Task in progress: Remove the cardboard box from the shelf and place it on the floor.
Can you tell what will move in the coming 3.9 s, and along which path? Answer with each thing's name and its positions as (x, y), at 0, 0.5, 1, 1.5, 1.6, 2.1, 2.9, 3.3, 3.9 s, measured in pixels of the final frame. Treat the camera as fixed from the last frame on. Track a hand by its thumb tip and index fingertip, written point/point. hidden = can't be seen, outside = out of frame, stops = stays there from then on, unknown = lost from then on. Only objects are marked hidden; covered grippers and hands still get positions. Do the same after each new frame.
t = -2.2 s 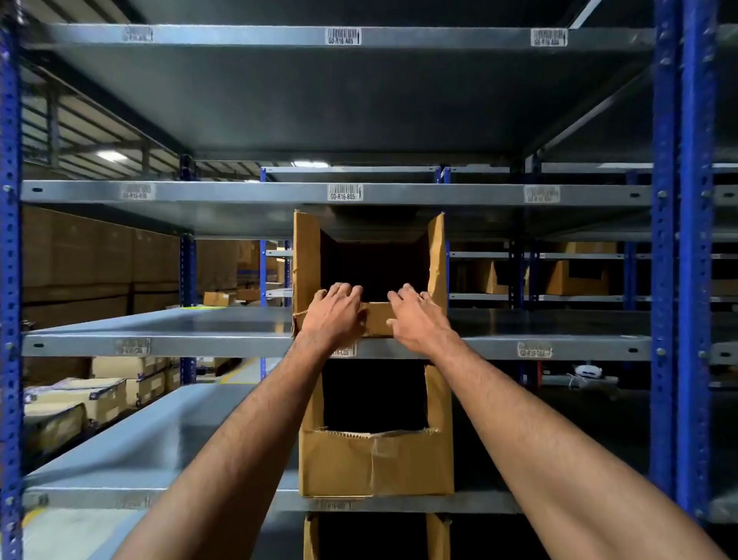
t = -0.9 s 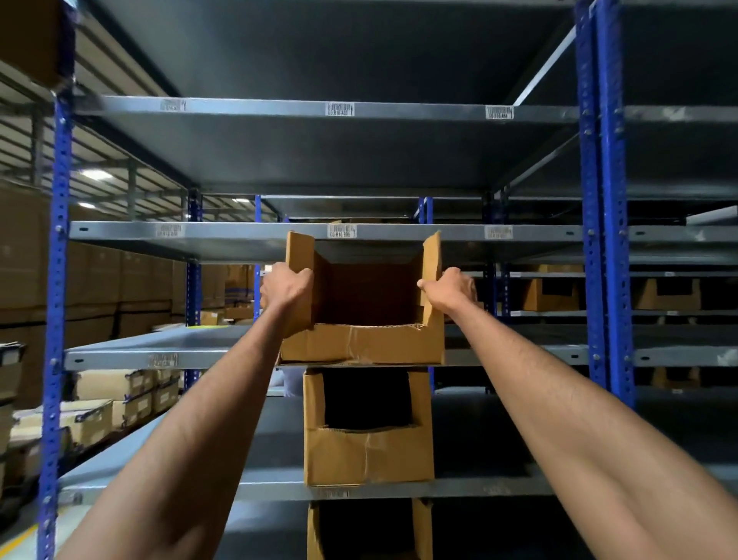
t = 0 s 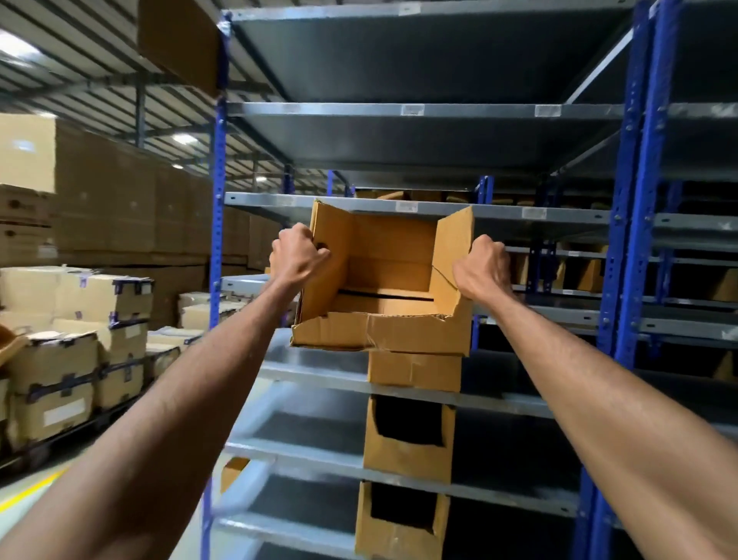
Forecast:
open-front brown cardboard box: (386, 281) (131, 400) outside outside outside outside outside outside outside
left hand: (320, 244)/(314, 246) (7, 356)/outside outside outside outside outside outside outside outside
right hand: (469, 254)/(465, 264) (261, 330)/(256, 337) (18, 532)/(15, 538) outside outside outside outside outside outside

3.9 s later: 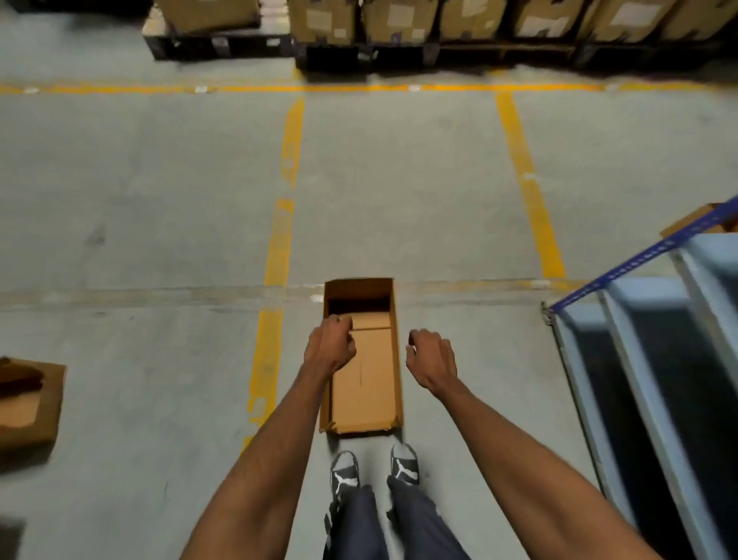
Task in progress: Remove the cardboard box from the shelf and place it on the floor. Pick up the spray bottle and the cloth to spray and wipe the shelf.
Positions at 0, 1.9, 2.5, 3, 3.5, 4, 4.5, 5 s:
left hand: (346, 338)/(346, 331) outside unknown
right hand: (414, 347)/(414, 349) outside outside unknown

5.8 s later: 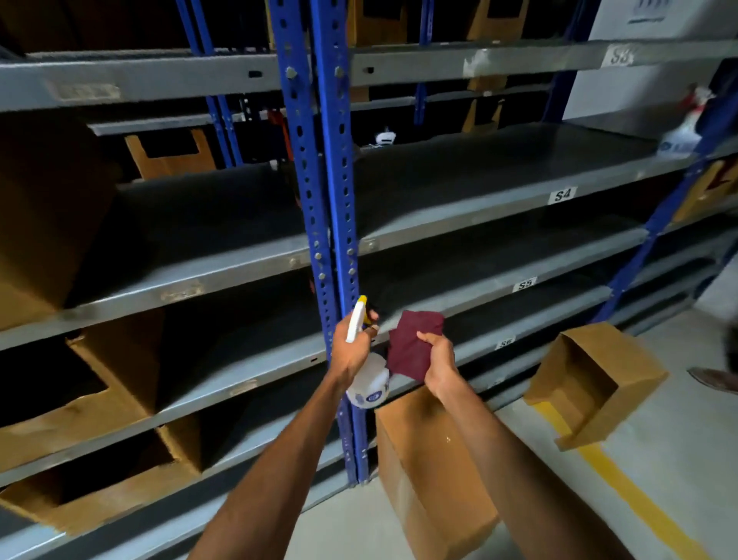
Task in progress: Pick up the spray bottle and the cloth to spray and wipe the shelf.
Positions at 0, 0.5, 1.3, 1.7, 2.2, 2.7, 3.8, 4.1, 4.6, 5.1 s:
white spray bottle with yellow nozzle: (366, 367) (387, 308) (376, 300) (380, 309) (380, 309) hidden hidden hidden hidden hidden
maroon cloth: (414, 343) (414, 314) (404, 310) (403, 274) outside outside outside outside outside (268, 62)
left hand: (371, 334)/(378, 321) (389, 280)/(386, 281) (388, 320)/(382, 315) (375, 240)/(380, 245) outside outside outside outside outside outside
right hand: (412, 338)/(414, 332) (411, 308)/(411, 305) (399, 309)/(402, 303) (406, 274)/(408, 259) outside outside outside outside outside (301, 99)/(269, 55)

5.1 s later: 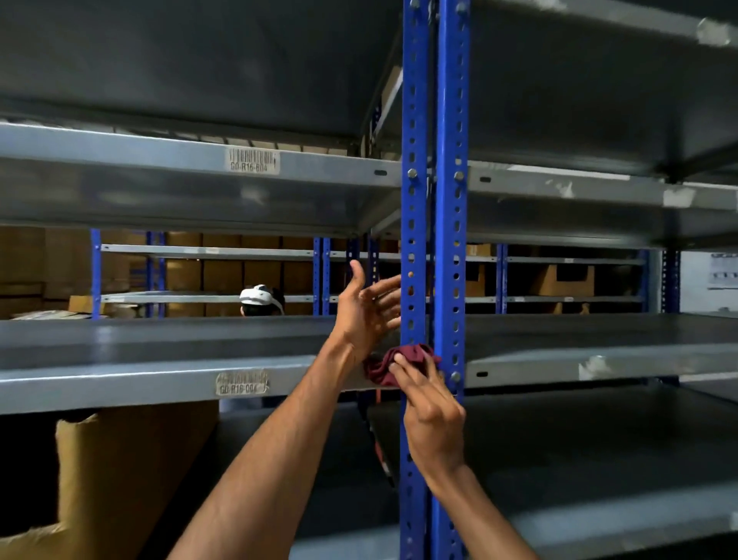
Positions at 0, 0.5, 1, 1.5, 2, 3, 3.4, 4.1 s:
maroon cloth: (395, 365) (336, 376) (343, 379) (305, 377) (344, 374) (342, 371) (251, 339) (117, 382)
left hand: (365, 261)/(411, 283) (324, 347)/(330, 341) (318, 348)/(324, 344) (274, 360)/(275, 346) (271, 367)/(267, 349) (250, 354)/(248, 364) (152, 364)/(167, 348) (89, 363)/(104, 364)
right hand: (420, 395)/(399, 362) (352, 392)/(320, 381) (363, 406)/(331, 378) (325, 400)/(296, 374) (370, 398)/(343, 366) (363, 391)/(350, 358) (264, 349)/(264, 316) (137, 396)/(119, 364)

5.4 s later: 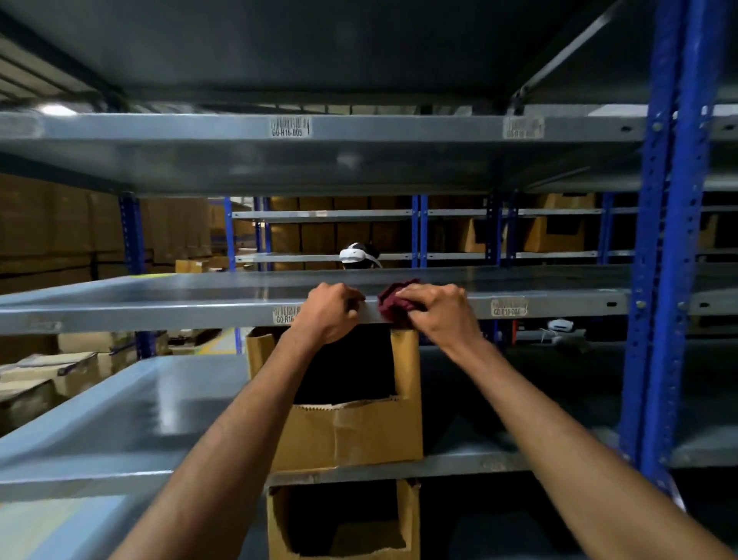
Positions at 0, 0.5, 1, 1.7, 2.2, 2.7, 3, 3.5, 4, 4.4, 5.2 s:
maroon cloth: (399, 301) (380, 305) (362, 302) (349, 306) (261, 305) (232, 316) (189, 314) (176, 318) (184, 324) (142, 327) (98, 326)
left hand: (355, 307)/(362, 299) (337, 298)/(345, 309) (340, 295)/(339, 303) (253, 299)/(272, 295) (224, 295)/(241, 296) (174, 294)/(190, 294) (172, 292)/(189, 293) (166, 292)/(182, 288) (135, 308)/(152, 301) (79, 292)/(96, 306) (10, 312)/(46, 304)
right hand: (407, 310)/(399, 290) (388, 313)/(381, 294) (361, 313)/(360, 293) (360, 322)/(353, 299) (266, 312)/(261, 292) (245, 329)/(230, 305) (201, 327)/(189, 306) (184, 332)/(169, 314) (204, 347)/(177, 321) (165, 349)/(141, 324) (118, 353)/(85, 320)

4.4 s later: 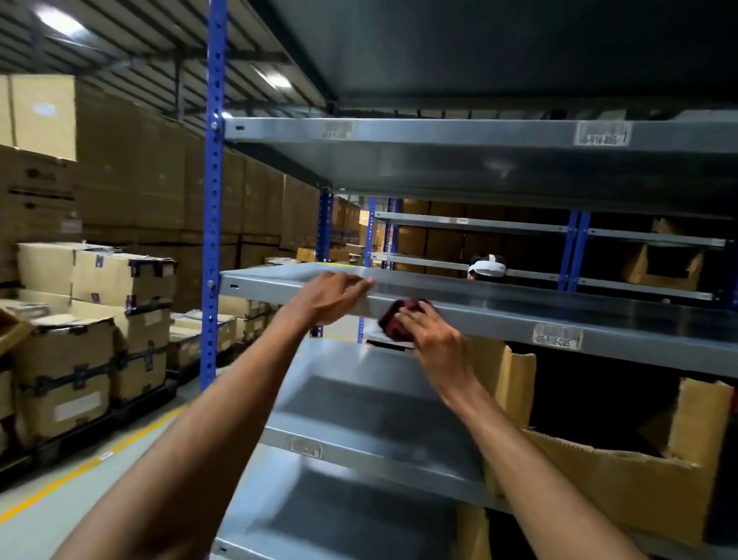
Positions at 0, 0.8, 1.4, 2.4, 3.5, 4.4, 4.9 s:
maroon cloth: (402, 319) (362, 310) (366, 313) (280, 291) (210, 208) (209, 169) (205, 154)
left hand: (371, 279)/(367, 292) (305, 286)/(320, 283) (280, 308)/(306, 280) (254, 270)/(279, 265) (177, 212)/(211, 217) (161, 165)/(217, 183) (167, 164)/(222, 184)
right hand: (418, 344)/(403, 316) (373, 337)/(356, 303) (377, 336)/(361, 300) (291, 312)/(274, 290) (225, 221)/(208, 197) (217, 180)/(208, 159) (214, 162)/(205, 142)

